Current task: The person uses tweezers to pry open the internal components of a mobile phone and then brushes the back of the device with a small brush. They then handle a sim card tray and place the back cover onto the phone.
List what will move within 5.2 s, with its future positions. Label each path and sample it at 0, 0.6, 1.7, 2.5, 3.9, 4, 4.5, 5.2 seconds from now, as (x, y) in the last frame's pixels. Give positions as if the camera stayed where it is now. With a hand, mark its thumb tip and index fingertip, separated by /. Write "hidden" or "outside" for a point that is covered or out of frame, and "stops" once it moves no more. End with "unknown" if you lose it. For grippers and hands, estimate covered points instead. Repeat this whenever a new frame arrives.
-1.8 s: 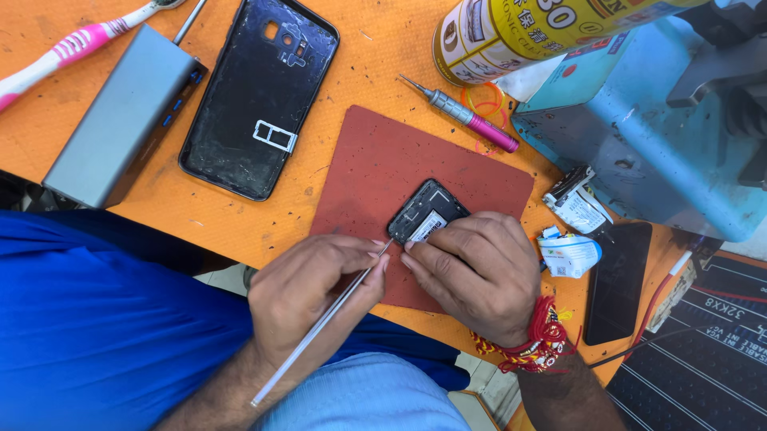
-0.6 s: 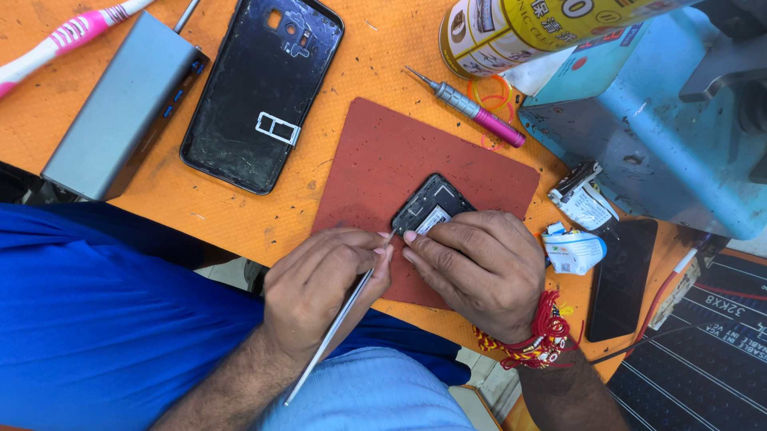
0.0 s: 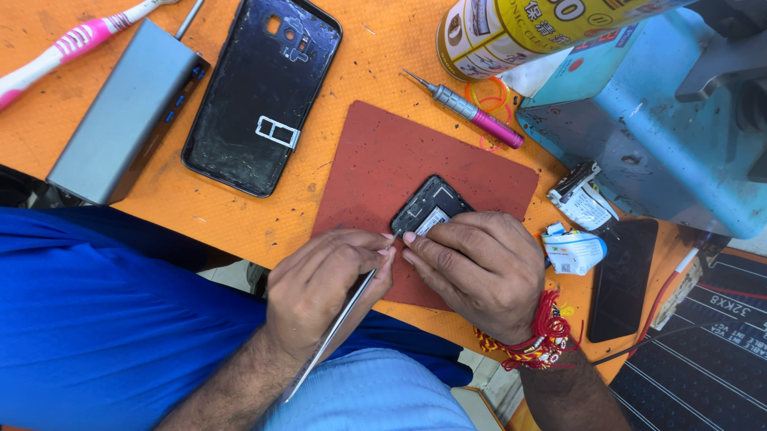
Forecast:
metal tweezers: (343, 315) (341, 318) (338, 323) (297, 304) (302, 303) (299, 302) (285, 317) (313, 339)
black phone with exposed internals: (446, 217) (446, 217) (445, 220) (461, 233) (449, 251) (433, 259) (434, 249) (444, 241)
left hand: (392, 259)/(376, 260) (390, 257)/(375, 260) (387, 258)/(369, 264) (364, 246)/(344, 245) (362, 245)/(349, 237) (356, 241)/(346, 231) (355, 257)/(336, 252) (378, 291)/(362, 280)
right hand: (409, 256)/(413, 239) (409, 256)/(415, 241) (410, 256)/(417, 239) (401, 254)/(404, 235) (429, 275)/(425, 198) (436, 289)/(396, 226) (410, 273)/(434, 203) (392, 307)/(452, 198)

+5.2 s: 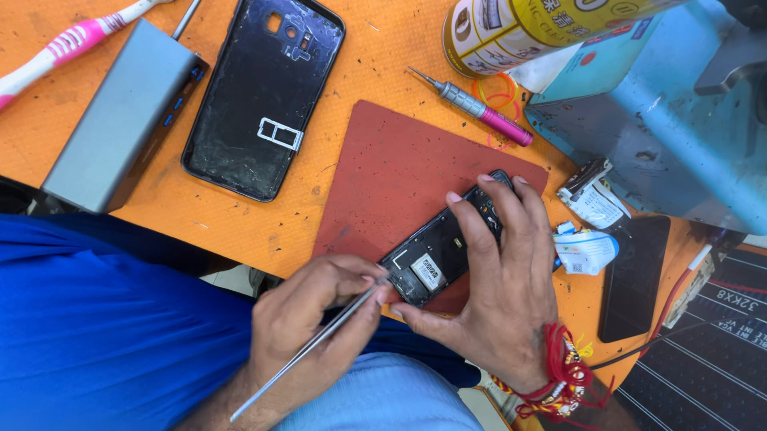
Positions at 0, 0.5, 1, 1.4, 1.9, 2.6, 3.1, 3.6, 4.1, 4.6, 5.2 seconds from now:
metal tweezers: (312, 345) (322, 346) (321, 344) (338, 340) (336, 337) (354, 304) (387, 292) (317, 313) (334, 310) (337, 315) (335, 317)
black phone with exposed internals: (448, 241) (457, 233) (460, 233) (460, 234) (464, 235) (468, 233) (471, 234) (464, 233) stops
left hand: (379, 294)/(363, 282) (380, 298)/(370, 292) (382, 294)/(372, 288) (392, 280)/(380, 276) (389, 282)/(380, 280) (411, 259)/(399, 259) (433, 246)/(426, 238) (389, 281)/(372, 282) (399, 275)/(382, 276) (395, 277)/(383, 276) (395, 279)/(385, 276)
right hand: (394, 308)/(457, 196) (429, 289)/(499, 171) (433, 271)/(502, 164) (433, 272)/(501, 163) (434, 269)/(504, 164) (435, 266)/(508, 211) (437, 265)/(509, 218) (435, 265)/(506, 214) stops

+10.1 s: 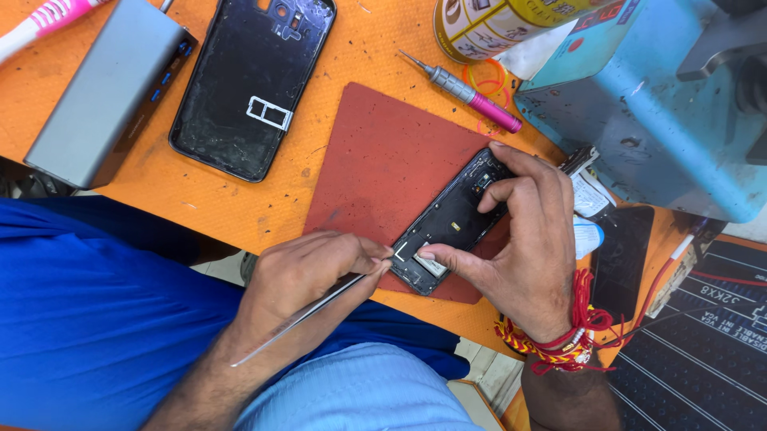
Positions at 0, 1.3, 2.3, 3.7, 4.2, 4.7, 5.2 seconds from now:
metal tweezers: (314, 308) (320, 303) (317, 302) (316, 302) (280, 283) (281, 290) (287, 293)
left hand: (381, 271)/(369, 269) (385, 265)/(368, 265) (382, 265)/(368, 264) (385, 266)/(368, 263) (365, 242)/(348, 237) (359, 239)/(353, 224) (362, 241)/(355, 222)
right hand: (424, 253)/(491, 207) (425, 255)/(491, 207) (425, 254)/(492, 210) (421, 257)/(490, 211) (411, 278)/(399, 245) (404, 274)/(412, 260) (398, 289)/(408, 268)

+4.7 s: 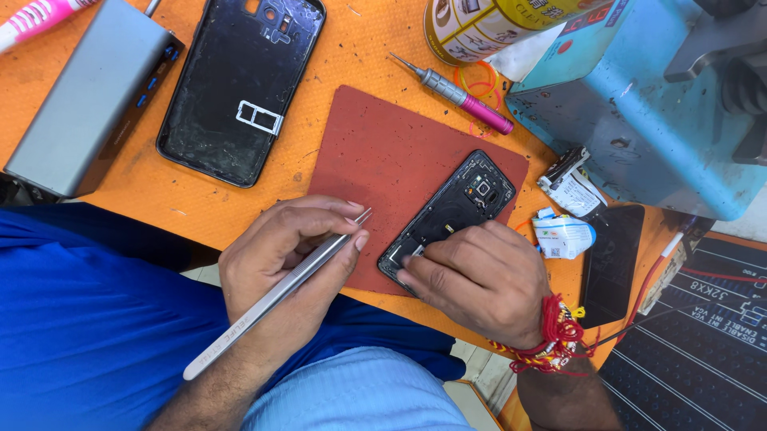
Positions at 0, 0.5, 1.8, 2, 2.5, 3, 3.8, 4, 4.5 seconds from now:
metal tweezers: (278, 293) (284, 297) (323, 340) (327, 342) (322, 341) (323, 338) (346, 348) stops
left hand: (355, 241)/(349, 226) (358, 243)/(351, 224) (375, 278)/(367, 279) (377, 283)/(366, 283) (377, 284)/(368, 279) (378, 287)/(367, 283) (388, 291)/(385, 280) (387, 292)/(385, 279) (392, 289)/(380, 287)
right hand: (400, 275)/(408, 260) (394, 289)/(404, 269) (434, 233)/(493, 154) stops

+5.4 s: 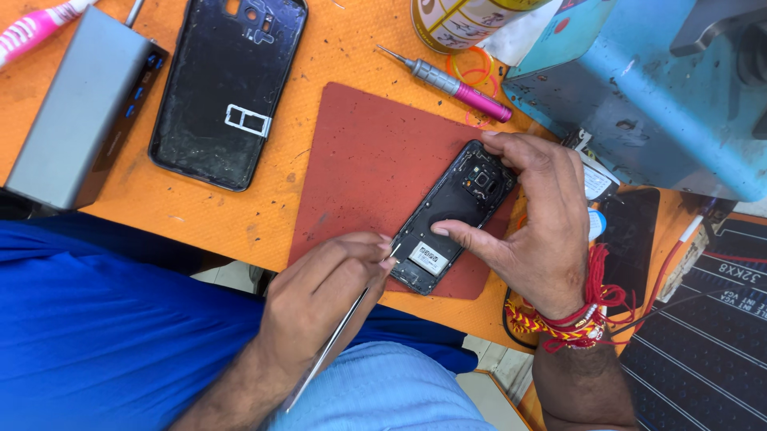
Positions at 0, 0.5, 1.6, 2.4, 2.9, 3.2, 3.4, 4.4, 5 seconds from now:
metal tweezers: (343, 327) (321, 328) (362, 315) (372, 325) (372, 323) (380, 322) (386, 313) (389, 314) (352, 272)
left hand: (386, 266)/(379, 269) (397, 288)/(375, 275) (404, 259)/(397, 255) (410, 261)/(408, 252) (412, 261)/(408, 250) (413, 263)/(413, 245) (416, 255)/(412, 239) (423, 250)/(423, 236) (403, 225)/(396, 215)
right hand: (434, 229)/(492, 141) (418, 279)/(426, 240) (442, 214)/(487, 147) stops

